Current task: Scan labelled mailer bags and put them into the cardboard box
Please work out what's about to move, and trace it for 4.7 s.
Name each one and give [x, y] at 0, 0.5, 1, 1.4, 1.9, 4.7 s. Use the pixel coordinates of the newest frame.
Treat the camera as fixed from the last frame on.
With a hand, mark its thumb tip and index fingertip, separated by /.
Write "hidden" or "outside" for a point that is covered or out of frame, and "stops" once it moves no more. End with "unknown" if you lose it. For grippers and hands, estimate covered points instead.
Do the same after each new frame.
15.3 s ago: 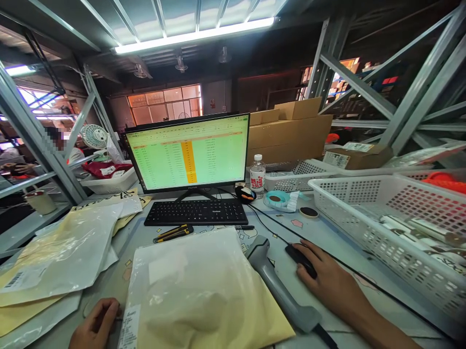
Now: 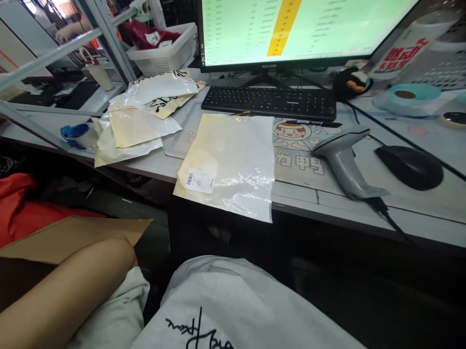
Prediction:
white and yellow labelled mailer bag: [232, 163] [232, 163] [241, 177] [250, 170] [248, 169] [340, 115]
black computer mouse: [409, 167] [408, 163] [407, 159] [407, 155] [399, 152] [399, 154]

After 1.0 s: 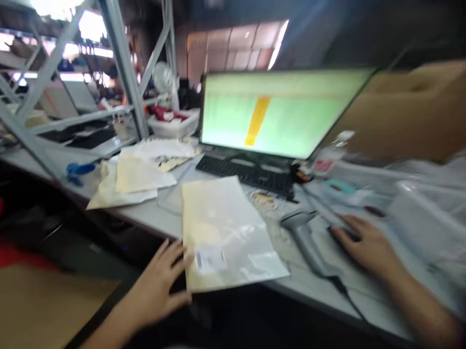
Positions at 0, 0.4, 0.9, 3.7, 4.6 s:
white and yellow labelled mailer bag: [226, 233] [234, 227] [233, 225] [262, 220] [219, 212]
black computer mouse: [355, 238] [353, 235] [347, 231] [348, 233] [353, 232]
left hand: [190, 288]/[199, 252] [234, 283]/[241, 239] [250, 261]/[249, 230] outside [261, 255]/[260, 238]

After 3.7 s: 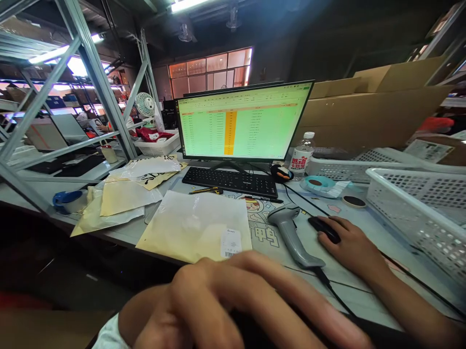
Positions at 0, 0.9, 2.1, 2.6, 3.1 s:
left hand: outside/[261, 348] [243, 266]/[241, 248] unknown

